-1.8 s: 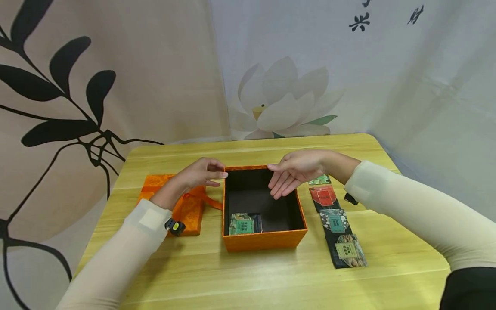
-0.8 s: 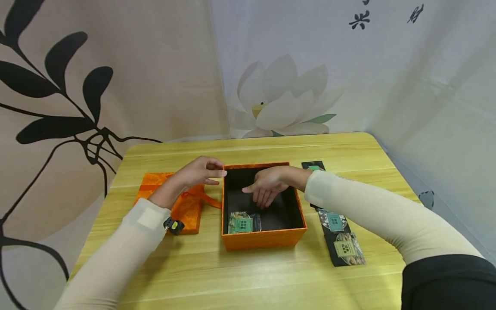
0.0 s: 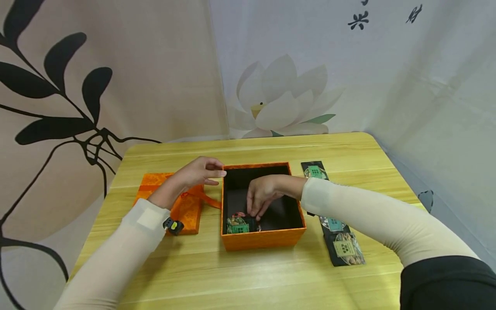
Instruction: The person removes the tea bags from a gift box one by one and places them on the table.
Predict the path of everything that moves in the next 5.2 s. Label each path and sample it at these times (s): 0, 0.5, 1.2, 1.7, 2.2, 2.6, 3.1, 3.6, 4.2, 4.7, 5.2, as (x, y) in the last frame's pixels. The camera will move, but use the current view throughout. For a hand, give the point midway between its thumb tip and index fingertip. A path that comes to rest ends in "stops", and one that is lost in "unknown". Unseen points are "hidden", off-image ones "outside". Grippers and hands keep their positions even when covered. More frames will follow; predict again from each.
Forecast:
green-label tea bag: (243, 226) (243, 226) (260, 187) (285, 156) (321, 141) (339, 146) (343, 160) (344, 169) (340, 169) stops
right hand: (246, 214) (247, 215) (271, 176) (299, 150) (333, 140) (350, 147) (354, 161) (351, 171) (347, 162) (324, 160) (299, 166)

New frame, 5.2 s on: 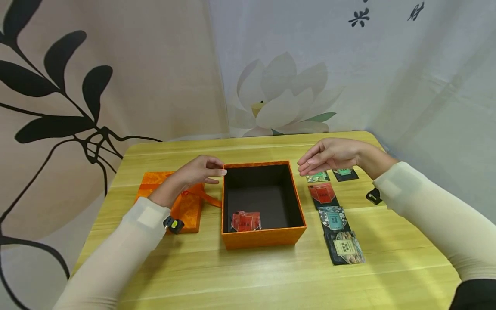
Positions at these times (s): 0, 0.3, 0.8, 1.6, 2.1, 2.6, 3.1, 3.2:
red tea bag: (246, 221) (246, 221) (246, 221) (245, 221) (243, 221) (250, 199) (279, 176) (289, 170)
right hand: (299, 165) (276, 173) (249, 191) (249, 210) (247, 210) (257, 187) (289, 164) (299, 159)

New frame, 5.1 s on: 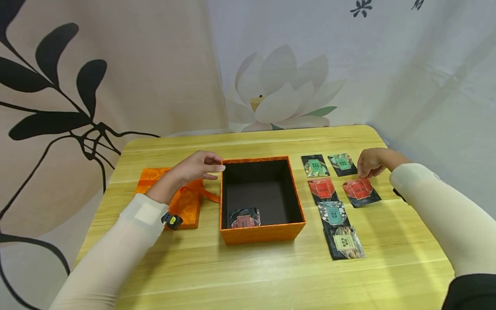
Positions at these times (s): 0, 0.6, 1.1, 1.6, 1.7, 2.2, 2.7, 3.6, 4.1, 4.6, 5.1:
pink-label tea bag: (245, 219) (245, 219) (245, 219) (245, 219) (245, 219) (245, 219) (245, 219) (244, 219) (249, 211) (261, 194) (291, 172)
right hand: (355, 176) (343, 169) (303, 158) (262, 168) (256, 174) (241, 191) (240, 198) (244, 209) (251, 196) (265, 177) (298, 159)

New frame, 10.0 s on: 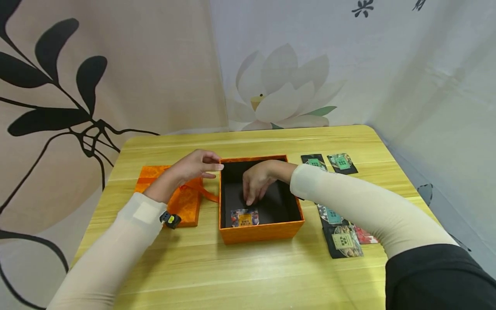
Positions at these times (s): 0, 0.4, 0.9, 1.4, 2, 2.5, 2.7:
orange-label tea bag: (245, 219) (245, 219) (245, 219) (246, 219) (250, 208) (277, 186) (300, 182)
right hand: (242, 203) (243, 208) (243, 210) (245, 213) (254, 200) (282, 178) (309, 173)

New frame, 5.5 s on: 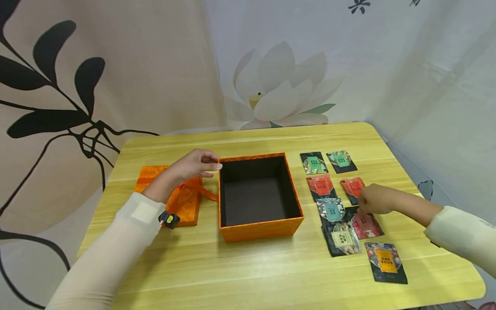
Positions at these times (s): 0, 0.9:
right hand: (356, 213) (314, 167)

